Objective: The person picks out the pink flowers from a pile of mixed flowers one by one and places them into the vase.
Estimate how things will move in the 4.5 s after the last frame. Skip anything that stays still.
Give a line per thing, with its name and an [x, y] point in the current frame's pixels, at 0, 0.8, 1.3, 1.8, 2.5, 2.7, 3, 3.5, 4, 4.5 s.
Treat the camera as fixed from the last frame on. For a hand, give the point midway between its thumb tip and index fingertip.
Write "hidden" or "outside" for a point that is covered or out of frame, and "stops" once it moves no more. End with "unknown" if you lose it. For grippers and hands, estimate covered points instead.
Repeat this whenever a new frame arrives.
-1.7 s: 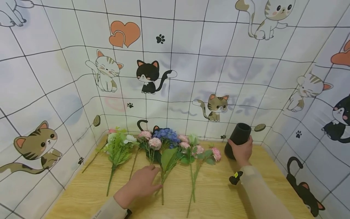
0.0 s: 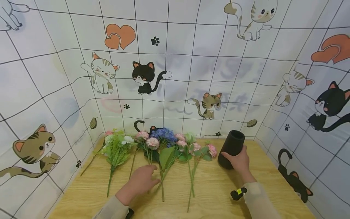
black tapered vase: [231, 148] [230, 158] stops
pink flower stem with bud: [150, 153] [150, 153] [150, 153] [150, 153] [149, 153] [149, 153] [149, 153] [149, 151] [152, 146] [154, 142]
left hand: [161, 175] [156, 170] [153, 174] [153, 177] [149, 179] [148, 177] [148, 179] [149, 175] [151, 172] [153, 169]
right hand: [234, 148] [232, 158] stops

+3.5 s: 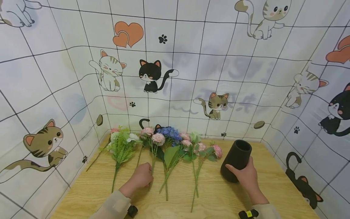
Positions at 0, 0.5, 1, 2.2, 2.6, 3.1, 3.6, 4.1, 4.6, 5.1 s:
pink flower stem with bud: [154, 150] [157, 145] [159, 140] [166, 135] [175, 139] [183, 143] [188, 147] [189, 148] [190, 148] [203, 142]
left hand: [153, 173] [155, 171] [158, 168] [164, 167] [171, 172] [177, 178] [179, 181] [179, 182] [179, 179] [182, 176]
right hand: [238, 159] [247, 152] [231, 147] [196, 147] [191, 150] [188, 154] [185, 156] [186, 157] [188, 156] [198, 151]

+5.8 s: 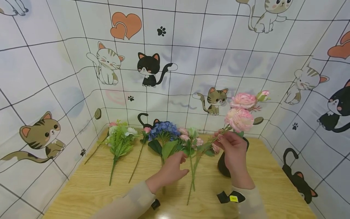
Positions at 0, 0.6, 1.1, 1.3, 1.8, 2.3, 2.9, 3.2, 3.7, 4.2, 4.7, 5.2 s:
black tapered vase: [226, 160] [226, 160] [226, 160] [226, 160] [226, 160] [237, 155] [236, 154] stops
pink flower stem with bud: [229, 128] [250, 125] [266, 125] [272, 125] [283, 127] [289, 128] [291, 128] [284, 128] [268, 127] [261, 127] [255, 128] [246, 131]
left hand: [191, 163] [209, 152] [222, 151] [226, 154] [231, 155] [235, 158] [235, 158] unknown
right hand: [220, 136] [239, 129] [255, 128] [260, 127] [268, 127] [275, 127] [278, 128] [274, 128] [262, 129] [256, 130] [251, 132] [252, 131]

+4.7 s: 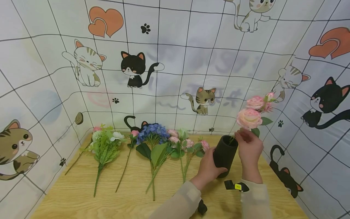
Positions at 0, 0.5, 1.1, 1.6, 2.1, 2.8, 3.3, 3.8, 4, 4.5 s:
pink flower stem with bud: [244, 127] [235, 130] [230, 132] [231, 131] [227, 131] stops
left hand: [224, 158] [224, 158] [224, 158] [224, 157] [225, 158] [224, 157] [224, 158] [223, 157] [222, 157] [215, 161]
right hand: [240, 131] [241, 130] [242, 135] [242, 140] [239, 146] [229, 146] stops

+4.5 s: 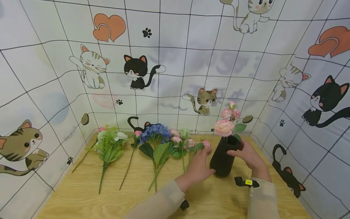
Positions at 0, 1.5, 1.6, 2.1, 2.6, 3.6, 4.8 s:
left hand: [216, 160] [192, 163] [190, 162] [176, 162] [164, 168] [156, 179] [150, 177]

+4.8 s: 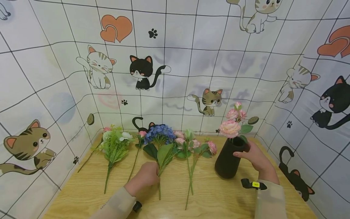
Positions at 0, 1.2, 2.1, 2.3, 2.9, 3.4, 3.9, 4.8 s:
leafy pink flower stem: [174, 150] [176, 140] [177, 131] [176, 129] [174, 125] [176, 123] [181, 126] [195, 136]
left hand: [155, 177] [155, 169] [164, 166] [164, 165] [164, 162] [165, 161] [170, 165] [179, 172]
right hand: [237, 145] [237, 145] [247, 140] [252, 136] [260, 129] [239, 131] [204, 140] [191, 147]

